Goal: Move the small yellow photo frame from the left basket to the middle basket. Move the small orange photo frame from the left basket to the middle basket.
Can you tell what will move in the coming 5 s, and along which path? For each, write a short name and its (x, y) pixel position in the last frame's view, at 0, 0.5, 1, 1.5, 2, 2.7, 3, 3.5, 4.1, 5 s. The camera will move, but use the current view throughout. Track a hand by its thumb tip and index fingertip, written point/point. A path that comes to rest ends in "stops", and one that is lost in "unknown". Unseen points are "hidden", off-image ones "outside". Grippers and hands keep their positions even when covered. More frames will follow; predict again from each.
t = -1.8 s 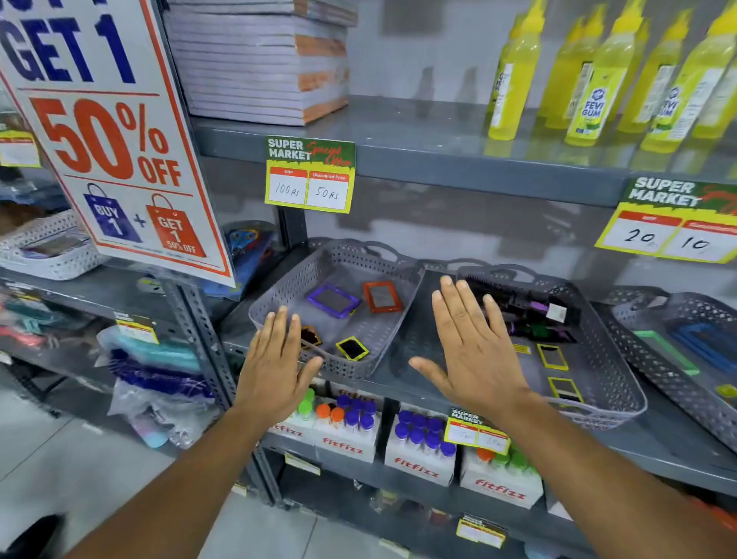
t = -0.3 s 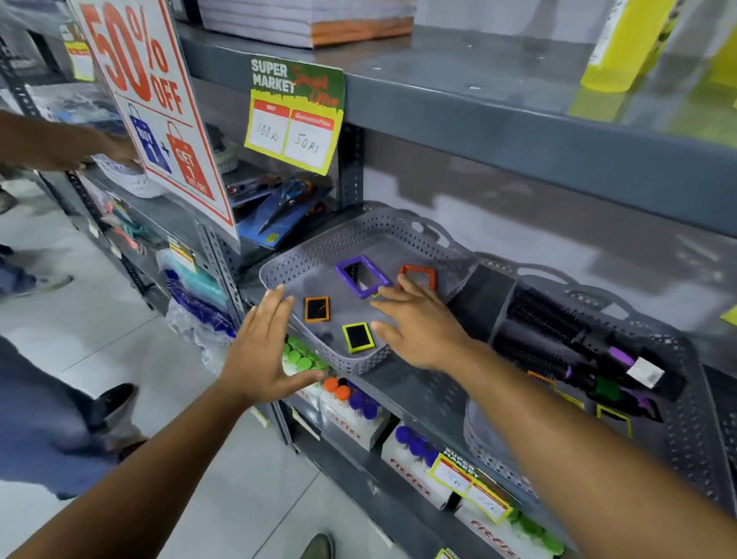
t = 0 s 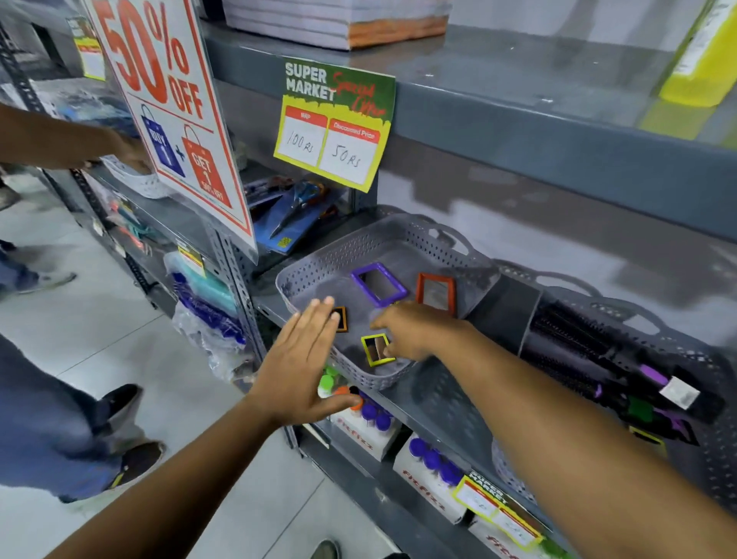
small yellow photo frame: (377, 349) (373, 350) (407, 316) (597, 379) (660, 485) (659, 513) (661, 523) stops
small orange photo frame: (339, 319) (339, 319) (339, 319) (339, 319) (339, 319) (339, 319) (339, 319) (339, 319) (332, 320) (564, 415)
left hand: (359, 394)/(335, 312) (366, 398)/(339, 324) (366, 395)/(334, 320) (359, 385)/(316, 318) (357, 383)/(318, 319) (369, 383)/(320, 320) (361, 382)/(320, 319) (358, 385)/(319, 320) (393, 446)/(362, 366) (411, 437)/(383, 361)
right hand: (387, 350)/(372, 330) (392, 364)/(386, 351) (411, 341)/(410, 327) (599, 412)/(593, 390) (668, 520)/(663, 490) (666, 525)/(629, 481) (656, 503)/(640, 427) (402, 316)/(396, 293) (347, 334)/(341, 326) (592, 445)/(575, 423)

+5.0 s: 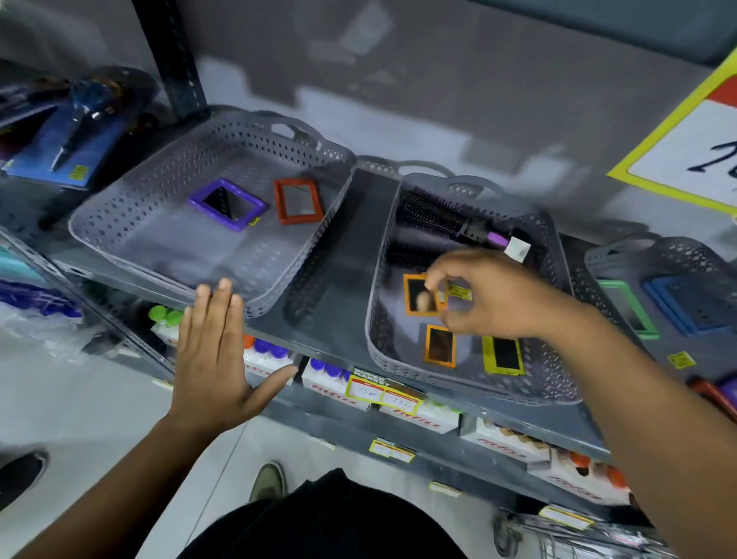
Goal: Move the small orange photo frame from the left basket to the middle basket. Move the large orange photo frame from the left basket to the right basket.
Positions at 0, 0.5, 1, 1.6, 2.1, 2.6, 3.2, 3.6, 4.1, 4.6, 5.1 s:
small orange photo frame: (421, 294) (442, 345) stops
large orange photo frame: (298, 201) (298, 201) (298, 201) (298, 201) (298, 201) (298, 201) (298, 201) (298, 201) (287, 196) (283, 197) (293, 155)
left hand: (290, 359)/(236, 291) (296, 358)/(240, 289) (307, 356)/(253, 284) (365, 365)/(325, 279) (418, 364)/(387, 270) (443, 319)/(407, 236) (314, 237)/(257, 176) (257, 215)/(202, 160) (235, 273)/(191, 214) (233, 271)/(198, 220) (235, 272)/(200, 220)
right hand: (446, 314)/(432, 299) (463, 365)/(448, 347) (450, 344)/(441, 302) (464, 327)/(465, 272) (482, 326)/(493, 272) (477, 311)/(489, 256) (389, 234)/(395, 178) (319, 210)/(326, 160) (303, 225)/(295, 196) (309, 222)/(287, 194) (309, 197)/(299, 139)

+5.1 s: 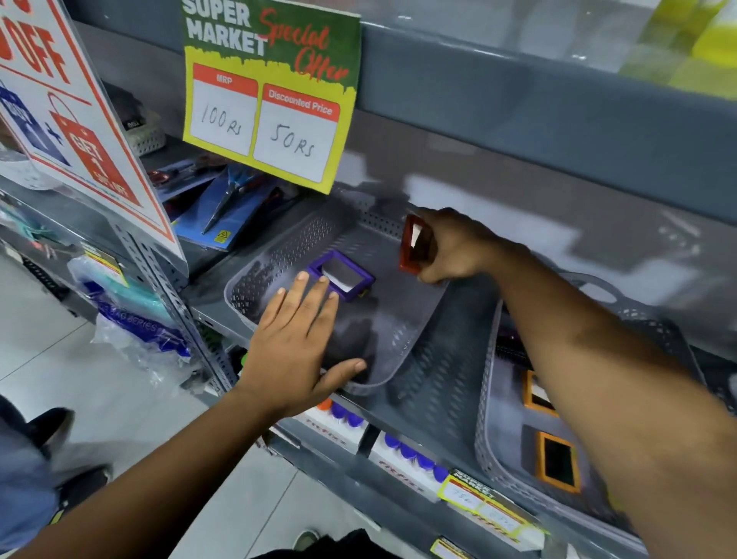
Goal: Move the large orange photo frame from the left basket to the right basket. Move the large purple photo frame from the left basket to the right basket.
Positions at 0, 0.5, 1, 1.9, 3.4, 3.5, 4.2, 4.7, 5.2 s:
large orange photo frame: (416, 244) (568, 298) outside outside stops
large purple photo frame: (341, 274) (341, 274) (341, 274) (341, 274) (341, 274) (341, 274) (341, 274) (333, 271) (430, 271)
left hand: (360, 354)/(329, 297) (464, 439)/(437, 355) (495, 504)/(460, 400) (496, 496)/(457, 394) (494, 488)/(451, 391) (488, 484)/(444, 387) (458, 474)/(427, 395) (447, 453)/(443, 399) (452, 466)/(431, 395)
right hand: (425, 284)/(419, 228) (575, 346)/(574, 255) outside outside outside (710, 369)/(722, 303) (380, 306)/(386, 274) (331, 300)/(349, 281) (427, 302)/(456, 276)

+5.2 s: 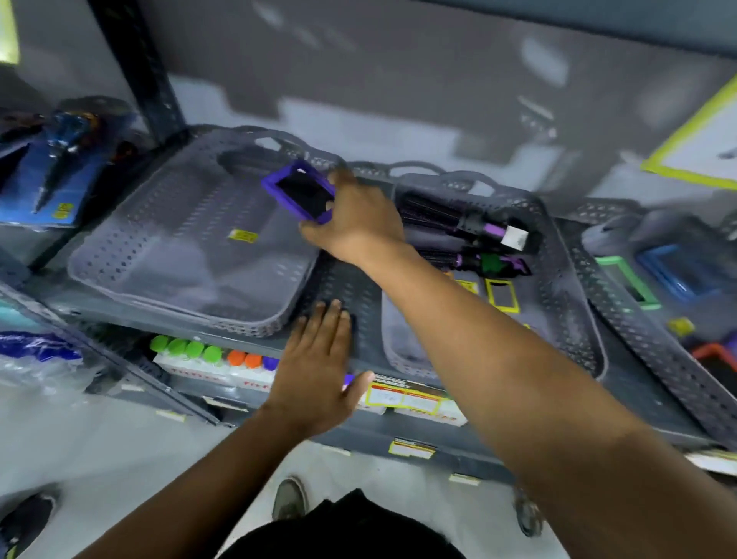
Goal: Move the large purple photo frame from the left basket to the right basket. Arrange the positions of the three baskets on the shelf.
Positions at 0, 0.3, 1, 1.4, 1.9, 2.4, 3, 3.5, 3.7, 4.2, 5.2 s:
large purple photo frame: (302, 191) (446, 200) (731, 280) outside outside outside outside stops
left hand: (371, 375)/(343, 319) (415, 412)/(372, 334) (421, 397)/(363, 348) (447, 409)/(370, 341) (568, 455)/(546, 366) (634, 445)/(610, 343) (623, 441)/(597, 341) (601, 413)/(542, 314) (551, 399)/(484, 305) (349, 337)/(274, 271) (305, 316)/(266, 256)
right hand: (311, 227)/(337, 195) (434, 230)/(461, 205) (692, 293)/(725, 273) outside outside outside outside (662, 283)/(681, 251) (586, 303)/(597, 258) (401, 310)/(405, 255) (336, 284)/(354, 227)

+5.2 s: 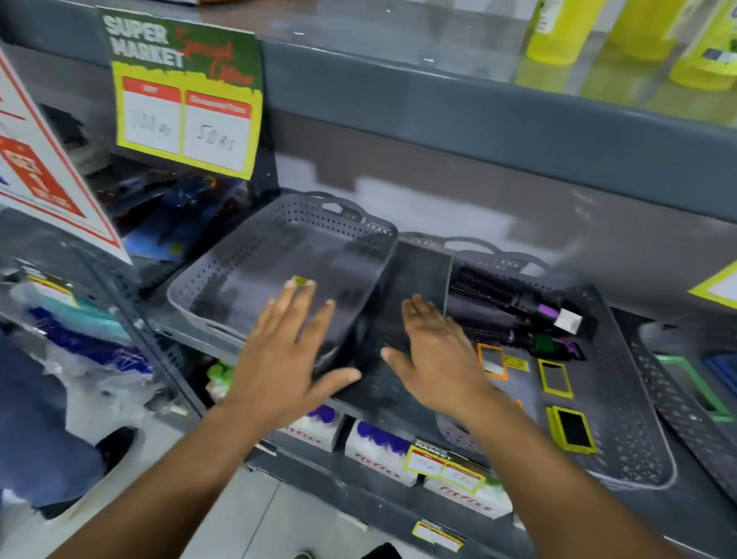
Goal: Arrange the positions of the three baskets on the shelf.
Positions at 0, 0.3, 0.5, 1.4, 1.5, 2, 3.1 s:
grey perforated plastic basket: (697, 398) (697, 398) (697, 398) (697, 398) (697, 398) outside outside
left hand: (362, 367)/(333, 309) (499, 392)/(468, 323) (482, 384)/(469, 327) (591, 395)/(569, 333) (656, 428)/(629, 359) outside (675, 413)/(657, 356)
right hand: (390, 342)/(411, 292) (535, 353)/(561, 319) (581, 385)/(599, 357) (658, 365)/(695, 340) (724, 381)/outside outside outside

